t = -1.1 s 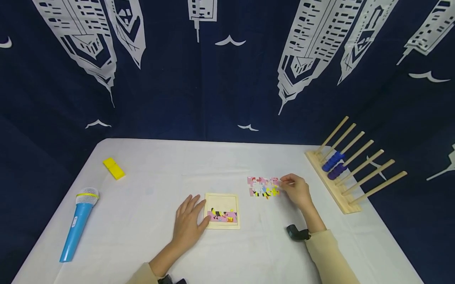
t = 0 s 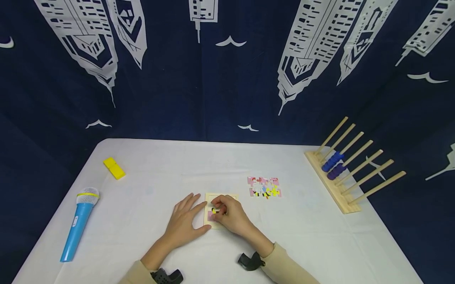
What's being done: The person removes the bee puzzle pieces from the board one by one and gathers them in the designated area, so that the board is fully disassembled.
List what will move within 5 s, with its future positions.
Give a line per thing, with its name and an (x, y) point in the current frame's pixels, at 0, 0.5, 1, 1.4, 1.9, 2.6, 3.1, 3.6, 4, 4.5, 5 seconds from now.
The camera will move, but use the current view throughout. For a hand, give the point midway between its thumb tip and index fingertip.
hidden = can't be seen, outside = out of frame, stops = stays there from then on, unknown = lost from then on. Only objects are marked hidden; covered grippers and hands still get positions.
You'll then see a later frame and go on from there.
pink corner puzzle piece with bee stripes: (213, 215) (213, 214) (213, 215) (212, 215) (212, 215) (240, 203) (258, 200) stops
right hand: (217, 211) (217, 213) (217, 215) (217, 215) (217, 213) (243, 198) (264, 197) (262, 201) (265, 198) (255, 196) (229, 211)

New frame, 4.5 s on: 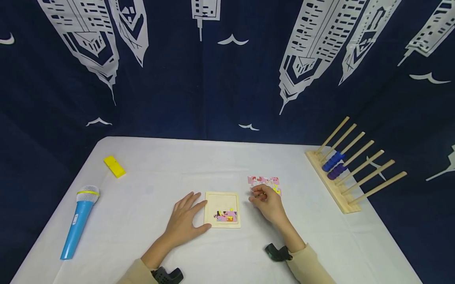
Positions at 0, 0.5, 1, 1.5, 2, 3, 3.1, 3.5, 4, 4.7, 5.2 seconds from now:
pink edge puzzle piece with bee stripes: (222, 216) (222, 216) (221, 215) (222, 215) (222, 216) (222, 216) (222, 216) (222, 215) (222, 217) (267, 199) (269, 202)
right hand: (256, 196) (229, 210) (226, 215) (227, 216) (227, 216) (227, 217) (227, 217) (227, 216) (229, 213) (275, 196) (278, 199)

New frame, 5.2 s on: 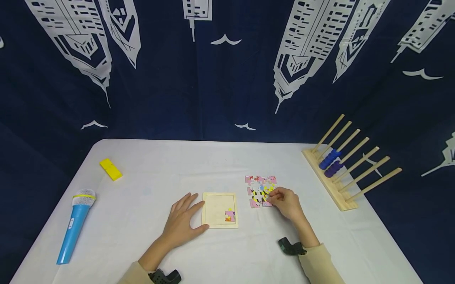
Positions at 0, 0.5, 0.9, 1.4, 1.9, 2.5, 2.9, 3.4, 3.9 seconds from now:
right hand: (274, 198) (272, 194) (247, 202) (232, 212) (233, 213) (233, 215) (233, 214) (233, 215) (239, 207)

